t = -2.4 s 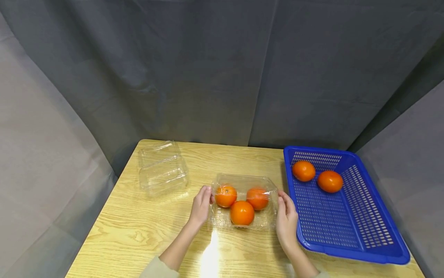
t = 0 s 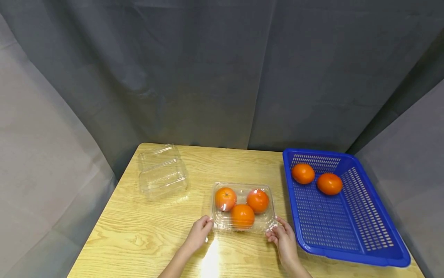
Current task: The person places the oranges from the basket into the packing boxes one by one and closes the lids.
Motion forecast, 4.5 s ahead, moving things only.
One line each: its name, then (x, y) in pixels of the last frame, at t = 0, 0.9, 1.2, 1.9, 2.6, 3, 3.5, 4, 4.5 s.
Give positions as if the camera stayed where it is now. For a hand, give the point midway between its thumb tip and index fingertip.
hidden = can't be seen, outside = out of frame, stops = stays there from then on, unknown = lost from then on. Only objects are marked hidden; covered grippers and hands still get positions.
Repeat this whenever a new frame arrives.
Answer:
clear plastic box with three oranges: (243, 208) (243, 208) (243, 208) (243, 207) (242, 198) (241, 189) (240, 180) (241, 172) (241, 166)
left hand: (218, 223) (218, 222) (218, 213) (233, 214) (234, 204) (233, 195) (233, 185) (234, 176) (235, 169)
right hand: (280, 220) (280, 220) (281, 218) (268, 217) (265, 207) (263, 197) (261, 187) (261, 178) (261, 171)

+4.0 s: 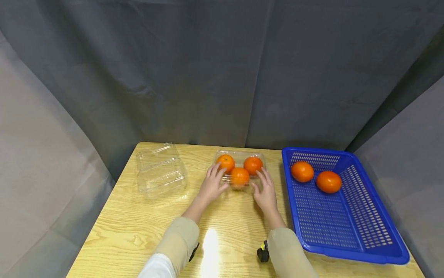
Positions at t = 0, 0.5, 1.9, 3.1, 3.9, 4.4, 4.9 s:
clear plastic box with three oranges: (240, 171) (240, 165) (241, 157) stops
left hand: (233, 175) (234, 168) (235, 160) (196, 176) (150, 183) (147, 186) (153, 192)
right hand: (260, 176) (260, 169) (261, 162) (257, 161) (221, 171) (207, 175) (202, 180)

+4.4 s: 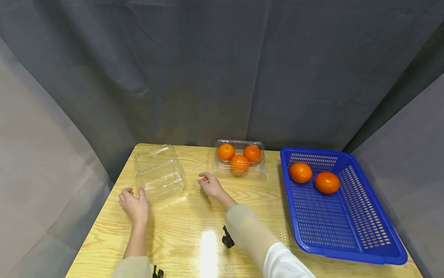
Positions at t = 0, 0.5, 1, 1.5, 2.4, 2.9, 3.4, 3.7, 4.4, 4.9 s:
clear plastic clamshell box: (160, 173) (162, 176) (171, 180) (174, 185) (180, 196) (185, 195) (190, 193) (195, 194) (207, 194) (218, 193)
left hand: (145, 188) (152, 194) (163, 199) (166, 198) (167, 194) (172, 194) (177, 194) (181, 193) (195, 189) (205, 186)
right hand: (206, 176) (201, 181) (203, 183) (208, 187) (216, 197) (222, 201) (227, 205) (231, 208) (241, 213) (250, 214)

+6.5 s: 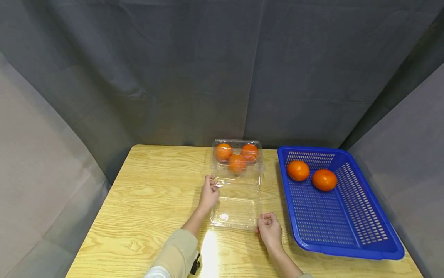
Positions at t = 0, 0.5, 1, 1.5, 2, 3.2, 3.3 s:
left hand: (223, 182) (221, 188) (220, 205) stops
right hand: (266, 216) (266, 216) (266, 216) (266, 215) (261, 210) (302, 160) (302, 160)

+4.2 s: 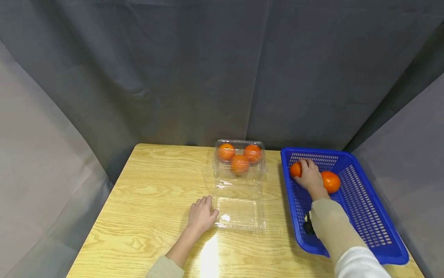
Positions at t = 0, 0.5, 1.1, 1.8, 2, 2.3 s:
right hand: (302, 168) (301, 168) (302, 170) (308, 167) (310, 163) unknown

